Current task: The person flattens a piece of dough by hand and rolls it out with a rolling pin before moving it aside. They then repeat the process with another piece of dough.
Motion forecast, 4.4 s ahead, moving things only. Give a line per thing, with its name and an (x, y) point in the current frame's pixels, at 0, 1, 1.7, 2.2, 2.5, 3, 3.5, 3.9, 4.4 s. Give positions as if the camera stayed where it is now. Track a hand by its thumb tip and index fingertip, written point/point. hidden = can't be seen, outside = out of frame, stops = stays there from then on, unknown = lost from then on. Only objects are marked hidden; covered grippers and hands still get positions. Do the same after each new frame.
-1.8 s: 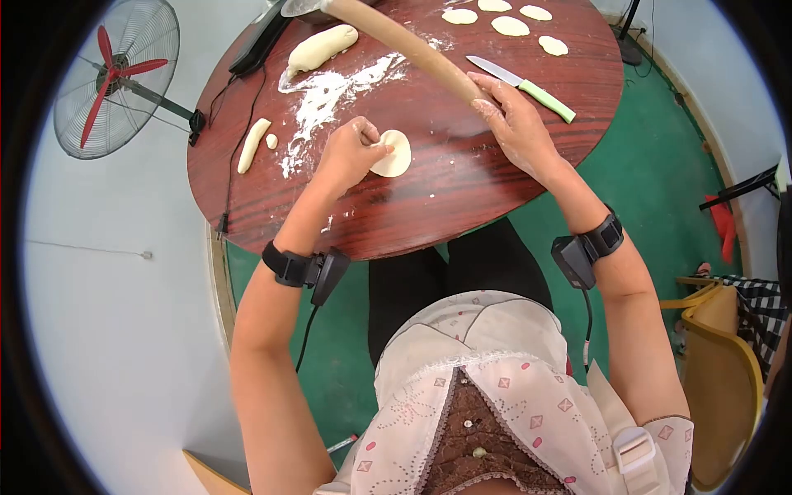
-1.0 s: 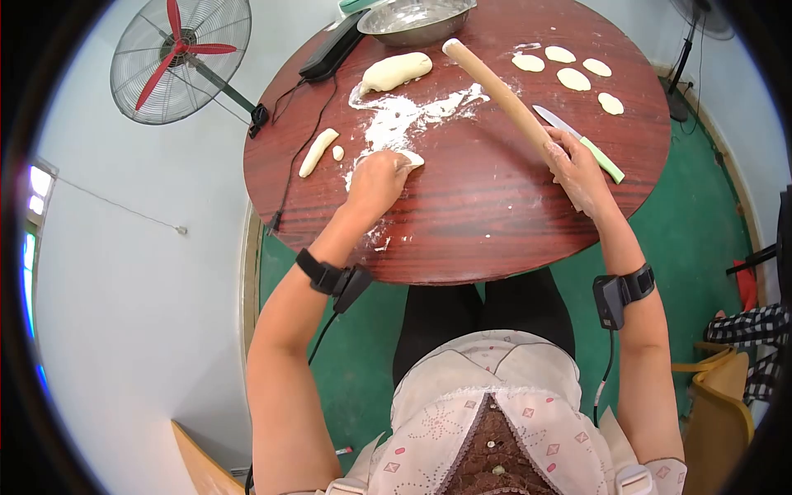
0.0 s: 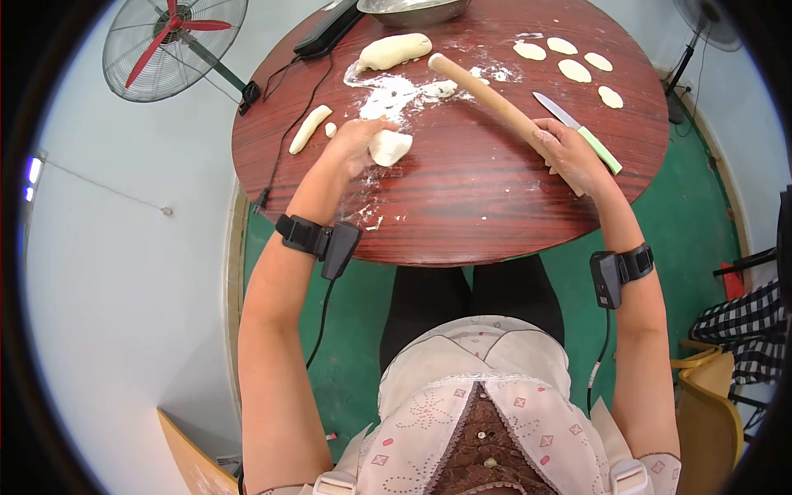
flat round dough wrapper: (390, 147) (437, 173) (450, 181) (456, 185) (456, 185) (458, 188) (448, 177) (409, 155) (431, 171)
left hand: (393, 122)/(397, 123) (490, 219)/(464, 155) (505, 238)/(495, 172) (450, 194)/(438, 169) (446, 180)/(434, 172) (445, 178)/(434, 165) (438, 155)/(434, 152) (416, 167)/(413, 159) (446, 211)/(429, 163)

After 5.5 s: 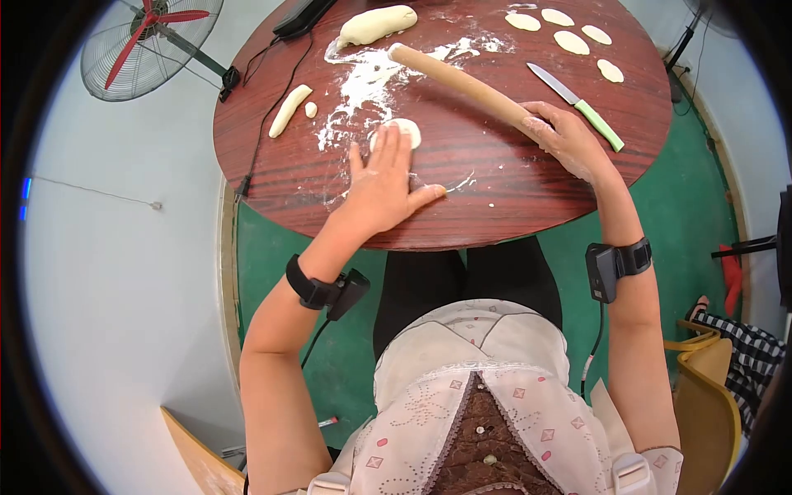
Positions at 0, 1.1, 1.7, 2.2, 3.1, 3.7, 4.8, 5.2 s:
wooden rolling pin: (493, 100) (433, 147) (455, 146) (451, 161) (451, 166) (521, 143) (521, 144) (523, 135)
flat round dough wrapper: (397, 137) (393, 150) (409, 166) (410, 161) (426, 152) (440, 176) (451, 160) (451, 160)
left hand: (436, 190)/(411, 133) (434, 200)/(405, 165) (430, 195)/(410, 160) (444, 209)/(422, 174) (436, 221)/(414, 188) (421, 158)/(408, 136) (393, 148)/(393, 140) (418, 155)/(413, 147)
right hand: (526, 118)/(518, 110) (458, 168)/(445, 131) (472, 165)/(464, 129) (455, 181)/(456, 147) (441, 185)/(446, 159) (509, 159)/(526, 133) (507, 156)/(524, 140) (520, 153)/(532, 126)

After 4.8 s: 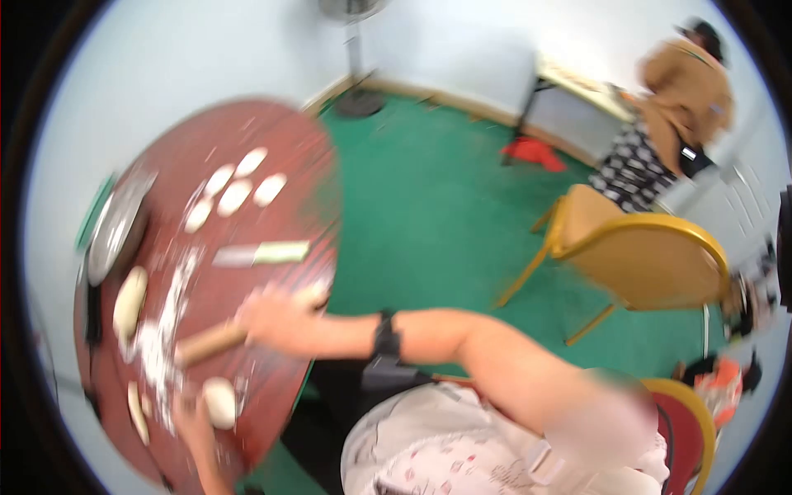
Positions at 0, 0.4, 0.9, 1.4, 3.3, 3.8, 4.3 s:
wooden rolling pin: (251, 325) (240, 326) (228, 345) (227, 337) (237, 312) (280, 284) (246, 298)
flat round dough wrapper: (219, 402) (219, 402) (211, 392) (212, 389) (177, 213) stops
left hand: (202, 397)/(197, 392) (209, 397)/(205, 393) (253, 406)/(226, 391) (244, 406)/(223, 394) (186, 194)/(184, 188) (427, 250)/(426, 239) (321, 280)/(320, 266)
right hand: (252, 343)/(251, 321) (251, 338)/(239, 314) (230, 344)/(219, 325) (245, 340)/(227, 317) (233, 313)/(234, 305) (234, 318)/(237, 307) (237, 322)/(239, 299)

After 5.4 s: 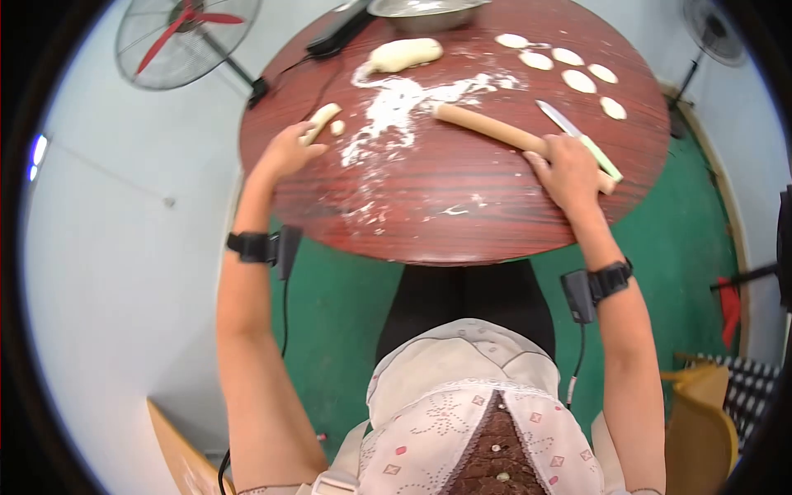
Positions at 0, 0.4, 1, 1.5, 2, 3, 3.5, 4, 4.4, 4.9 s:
small dough piece: (337, 127) (337, 126) (370, 144) (380, 149) (390, 155) (364, 153) (373, 176) (376, 177) (372, 178) (361, 177)
left hand: (321, 148)/(312, 124) (336, 141)/(331, 118) (372, 147)/(364, 147) (399, 185)/(388, 148) (399, 180)/(389, 152) (363, 148)/(359, 142) (369, 192)/(371, 172) (395, 218)/(373, 169) (356, 172)/(358, 156) (355, 173)/(355, 166)
right hand: (528, 154)/(549, 151) (532, 155)/(549, 145) (533, 156)/(545, 137) stops

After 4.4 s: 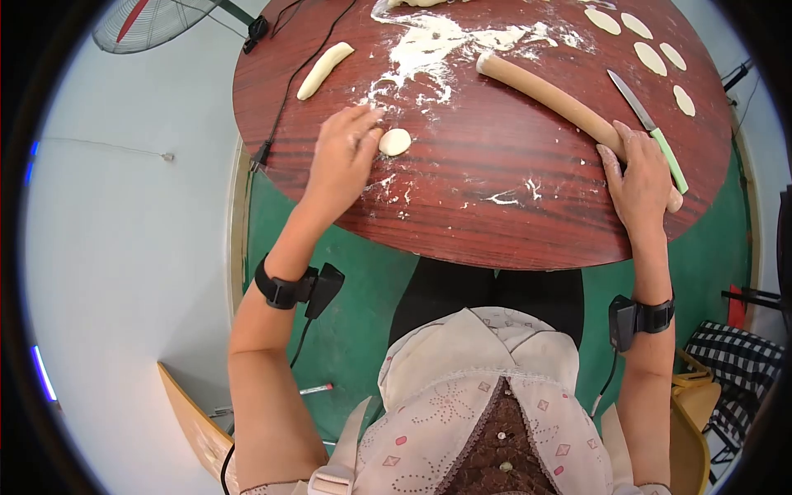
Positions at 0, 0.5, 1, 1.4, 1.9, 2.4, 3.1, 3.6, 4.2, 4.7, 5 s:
small dough piece: (395, 142) (380, 139) (389, 124) (376, 117) (379, 135) (383, 155) (385, 131) (374, 84) (396, 103) stops
left hand: (374, 136)/(378, 113) (373, 134)/(373, 124) (388, 115)/(384, 110) (384, 115)/(380, 105) (361, 119)/(360, 109) (376, 180)/(388, 162) (376, 137)/(376, 133) (366, 88)/(364, 85) (409, 145)/(395, 99) (405, 132)/(395, 100) (391, 111)/(384, 98)

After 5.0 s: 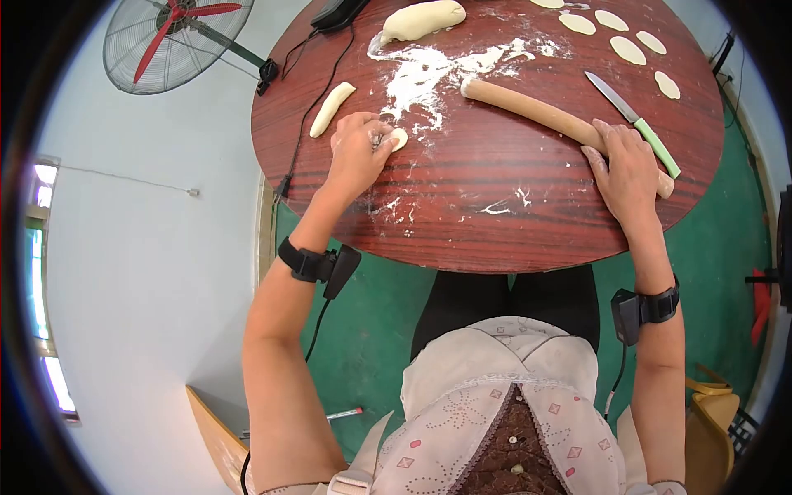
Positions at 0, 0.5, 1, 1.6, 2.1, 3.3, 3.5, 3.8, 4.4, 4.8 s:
wooden rolling pin: (575, 127) (574, 128) (575, 127) (572, 126) (489, 160) (485, 145) (510, 129) (533, 118) (559, 141) (540, 141)
small dough piece: (396, 139) (399, 128) (397, 130) (470, 167) (469, 172) (464, 164) (470, 161) (472, 159) (471, 162) (492, 167)
left hand: (392, 142)/(385, 131) (400, 141)/(397, 135) (403, 166)/(403, 131) (481, 218)/(459, 171) (501, 221)/(468, 177) (486, 223)/(457, 175) (497, 211)/(464, 160) (479, 171)/(459, 132) (471, 150)/(464, 141) (475, 170)/(473, 149)
right hand: (588, 146)/(598, 121) (590, 147)/(599, 121) (588, 145)/(598, 121) (588, 147)/(588, 119) (516, 168)/(508, 136) (497, 159)/(477, 121) (517, 144)/(506, 112) (544, 135)/(536, 101) (562, 151)/(557, 122) (546, 154)/(539, 123)

